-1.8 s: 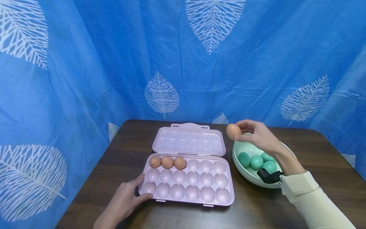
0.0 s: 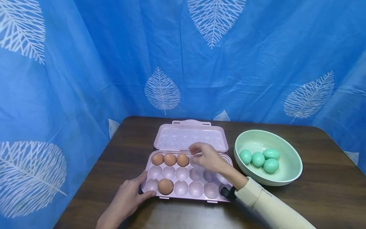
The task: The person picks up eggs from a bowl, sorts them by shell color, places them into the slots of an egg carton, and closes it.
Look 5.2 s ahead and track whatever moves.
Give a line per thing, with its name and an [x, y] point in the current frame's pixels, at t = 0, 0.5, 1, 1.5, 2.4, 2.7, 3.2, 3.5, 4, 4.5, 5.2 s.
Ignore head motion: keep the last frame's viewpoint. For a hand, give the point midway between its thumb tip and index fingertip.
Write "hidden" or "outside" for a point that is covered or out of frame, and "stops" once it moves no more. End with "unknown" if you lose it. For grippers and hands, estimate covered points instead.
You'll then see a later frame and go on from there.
brown egg: [165, 186] [165, 186] [165, 187] [165, 186] [179, 170] [191, 159] [196, 157] [195, 160] stops
right hand: [191, 155] [173, 166] [162, 185] [161, 187] [176, 169] [189, 157] [196, 155] [194, 160] [195, 155] [211, 139] [241, 140]

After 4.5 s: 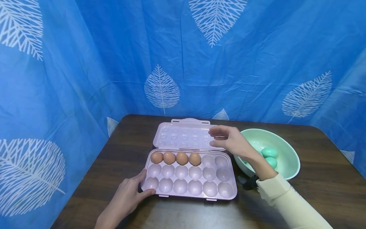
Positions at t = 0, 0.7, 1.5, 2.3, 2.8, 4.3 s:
green egg: [244, 156] [244, 156] [244, 156] [244, 156] [249, 159] [200, 149]
right hand: [211, 138] [240, 138] [242, 154] [248, 161] [247, 158] [201, 146]

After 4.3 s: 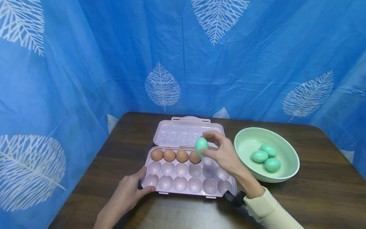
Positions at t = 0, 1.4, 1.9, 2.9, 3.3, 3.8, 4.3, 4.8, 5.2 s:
green egg: [201, 147] [152, 165] [152, 164] [155, 166] stops
right hand: [202, 144] [149, 164] [149, 164] [160, 160] [176, 154] [198, 156] [225, 157] [250, 153] [264, 153]

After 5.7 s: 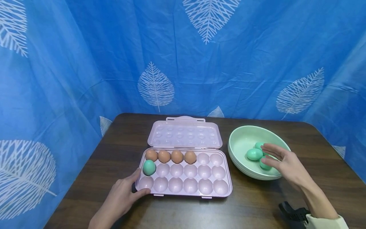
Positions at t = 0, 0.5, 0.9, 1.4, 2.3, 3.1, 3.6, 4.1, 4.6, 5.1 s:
green egg: [254, 154] [254, 154] [246, 152] [242, 151] [241, 154] [246, 143] [233, 140] [209, 146] [182, 149] [170, 158]
right hand: [265, 151] [259, 150] [250, 148] [244, 149] [242, 153] [249, 141] [236, 139] [211, 145] [183, 149] [171, 158]

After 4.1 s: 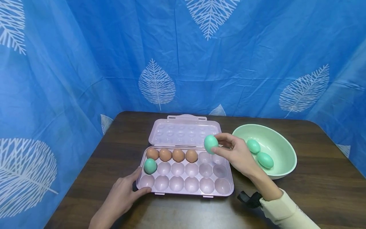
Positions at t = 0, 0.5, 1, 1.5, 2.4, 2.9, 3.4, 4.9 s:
green egg: [211, 144] [183, 147] [171, 156] [163, 163] [161, 167] stops
right hand: [213, 144] [184, 148] [172, 157] [164, 163] [161, 167] [163, 166] [167, 164] [222, 153]

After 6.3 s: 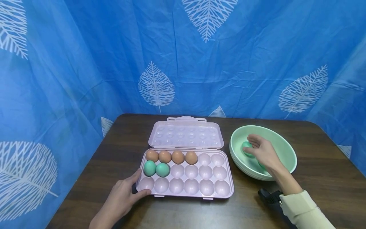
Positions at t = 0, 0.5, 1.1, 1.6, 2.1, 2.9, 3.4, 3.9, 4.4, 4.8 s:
green egg: [247, 149] [245, 153] [244, 154] [245, 149] [247, 144] [233, 142] [215, 150] [201, 159] [182, 166] [175, 169]
right hand: [248, 142] [245, 151] [244, 153] [245, 147] [247, 142] [234, 141] [215, 150] [201, 159] [183, 167] [174, 170]

